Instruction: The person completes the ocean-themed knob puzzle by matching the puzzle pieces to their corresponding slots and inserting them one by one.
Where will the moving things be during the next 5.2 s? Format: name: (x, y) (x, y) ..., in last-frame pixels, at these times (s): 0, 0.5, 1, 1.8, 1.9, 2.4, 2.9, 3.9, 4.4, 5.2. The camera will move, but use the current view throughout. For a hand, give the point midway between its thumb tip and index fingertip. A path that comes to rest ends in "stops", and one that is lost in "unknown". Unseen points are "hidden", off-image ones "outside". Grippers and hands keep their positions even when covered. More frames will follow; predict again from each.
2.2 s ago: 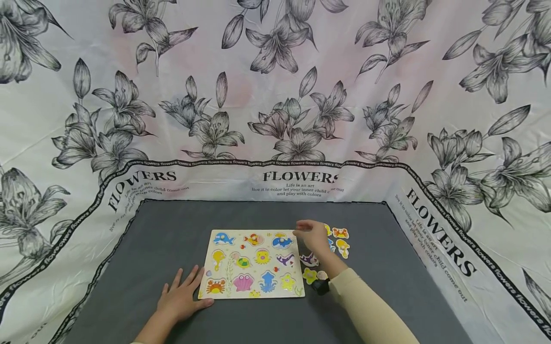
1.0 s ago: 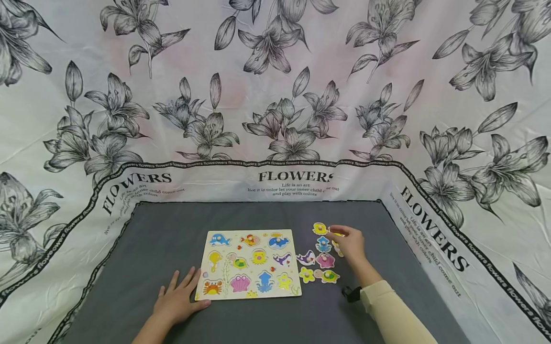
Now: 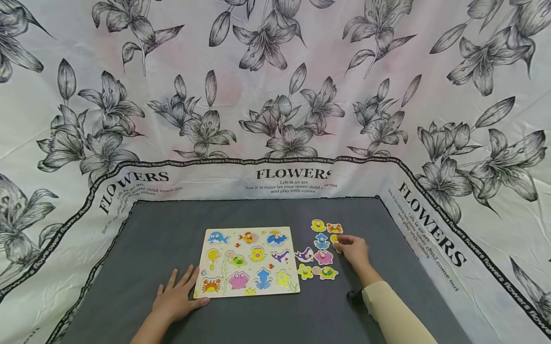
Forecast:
yellow seahorse puzzle piece: (337, 244) (335, 244) (334, 238) (319, 235) (317, 234) (306, 230) (296, 229) (268, 232) (252, 237) (231, 244)
right hand: (340, 239) (340, 240) (337, 234) (322, 227) (320, 227) (309, 226) (300, 226) (270, 229) (255, 234) (234, 243)

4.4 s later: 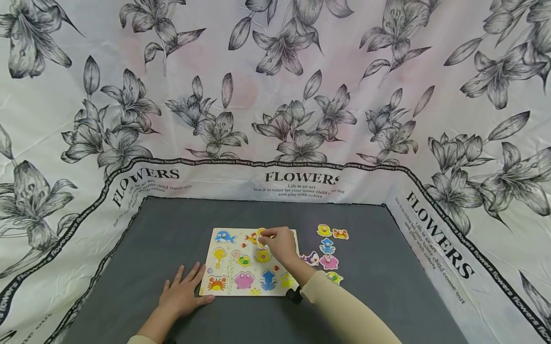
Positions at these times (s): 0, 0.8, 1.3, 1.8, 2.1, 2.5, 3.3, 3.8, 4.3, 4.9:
yellow seahorse puzzle piece: (262, 237) (240, 244) (232, 245) (221, 254) stops
right hand: (263, 235) (242, 243) (235, 243) (225, 249) (224, 252) (221, 256) (220, 256) (220, 256) (225, 249) (244, 236)

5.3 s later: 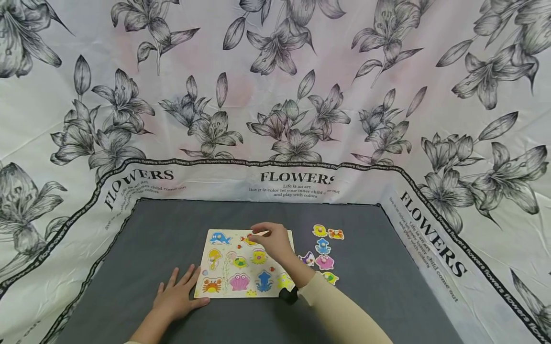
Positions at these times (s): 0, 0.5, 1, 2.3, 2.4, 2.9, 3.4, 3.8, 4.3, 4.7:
green turtle puzzle piece: (331, 278) (331, 278) (331, 278) (331, 278) (331, 278) (325, 276) (325, 273) (321, 266) (306, 260) (297, 257)
right hand: (255, 231) (276, 232) (295, 238) (324, 265) (326, 268) (327, 274) (329, 273) (322, 265) (310, 258) (296, 252)

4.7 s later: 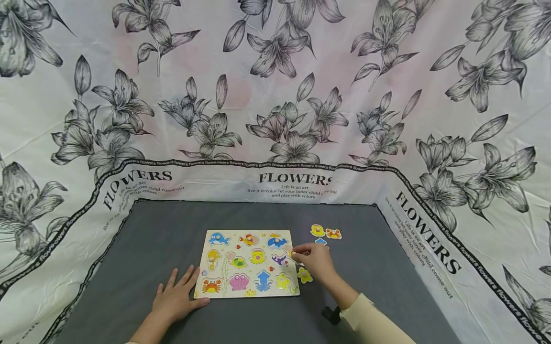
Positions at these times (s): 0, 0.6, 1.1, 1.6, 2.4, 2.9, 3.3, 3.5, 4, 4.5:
green turtle puzzle piece: (298, 257) (273, 249) (256, 248) (242, 255) (236, 259) stops
right hand: (295, 252) (271, 245) (254, 246) (244, 252) (240, 258) (238, 259) (241, 255) (245, 252) (267, 232) (286, 226)

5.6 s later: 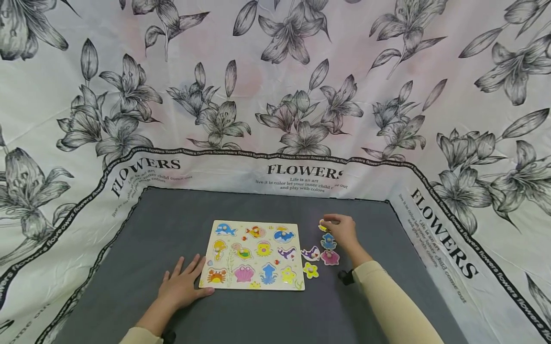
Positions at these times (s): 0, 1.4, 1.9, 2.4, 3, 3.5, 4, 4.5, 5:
round yellow fish puzzle piece: (325, 226) (324, 224) (318, 225) (308, 226) (288, 233) (276, 240) (265, 247) stops
right hand: (326, 219) (327, 220) (321, 221) (311, 223) (292, 229) (279, 236) (267, 244) stops

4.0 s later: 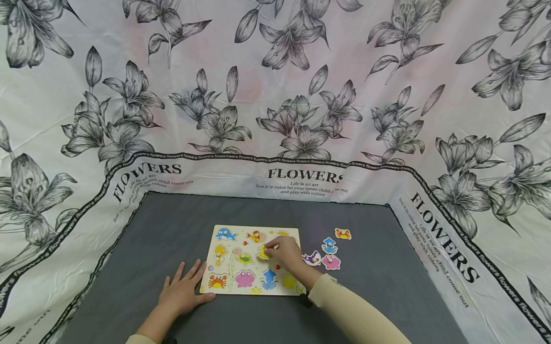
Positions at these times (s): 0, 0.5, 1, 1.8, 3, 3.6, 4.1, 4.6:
right hand: (268, 248) (267, 250) (266, 250) (266, 250) (266, 252) (279, 236) (299, 234) (311, 245)

